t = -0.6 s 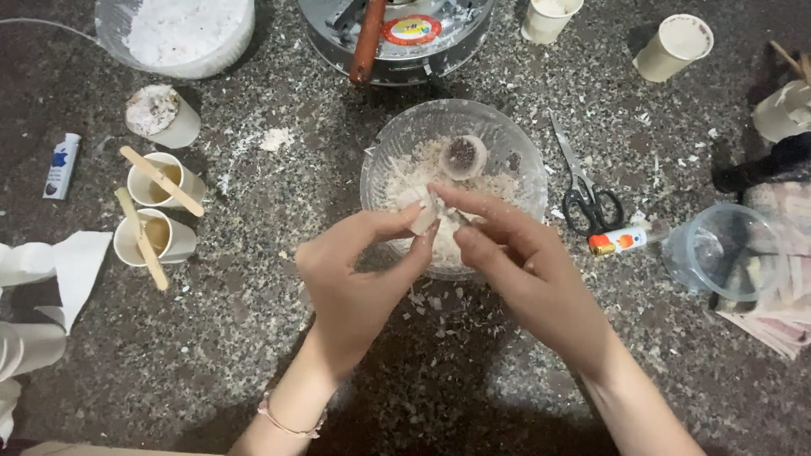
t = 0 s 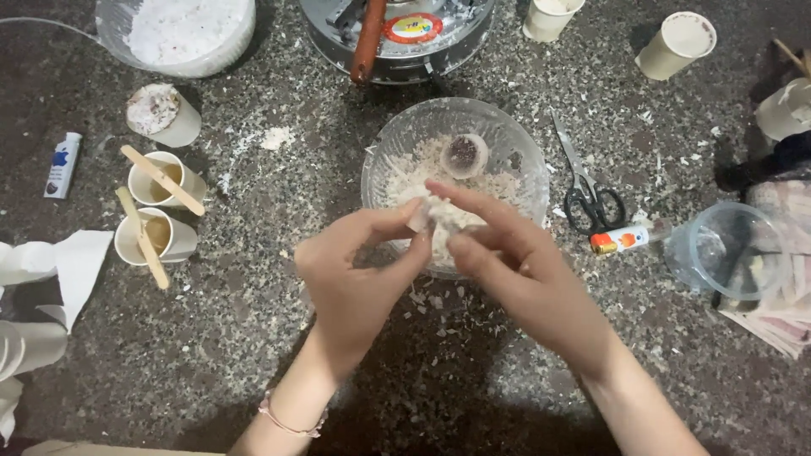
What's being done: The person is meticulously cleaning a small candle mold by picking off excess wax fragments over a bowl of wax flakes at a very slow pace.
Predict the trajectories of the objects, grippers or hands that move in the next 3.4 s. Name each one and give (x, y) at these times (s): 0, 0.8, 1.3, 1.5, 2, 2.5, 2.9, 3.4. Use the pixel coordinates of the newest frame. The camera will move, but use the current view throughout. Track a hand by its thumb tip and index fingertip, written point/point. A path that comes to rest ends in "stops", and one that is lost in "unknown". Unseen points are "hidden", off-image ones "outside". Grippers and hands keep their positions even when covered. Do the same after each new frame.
small white wax-covered mold piece: (424, 214) (429, 225) (435, 226) (426, 209) (440, 198) hidden hidden hidden
small metal scraping blade: (454, 223) (457, 221) (460, 218) (462, 209) (463, 212) (527, 176) (528, 192) (487, 210)
left hand: (434, 230)/(422, 211) (437, 239)/(427, 216) (443, 239)/(430, 216) (435, 226)/(427, 202) (438, 227)/(436, 202) (478, 250)/(497, 228) (452, 227)/(462, 208) (431, 227)/(448, 207)
right hand: (450, 246)/(428, 188) (454, 245)/(431, 214) (461, 237)/(437, 212) (468, 233)/(445, 181) (468, 237)/(445, 197) (528, 191)/(514, 154) (515, 205)/(523, 177) (477, 226)/(506, 232)

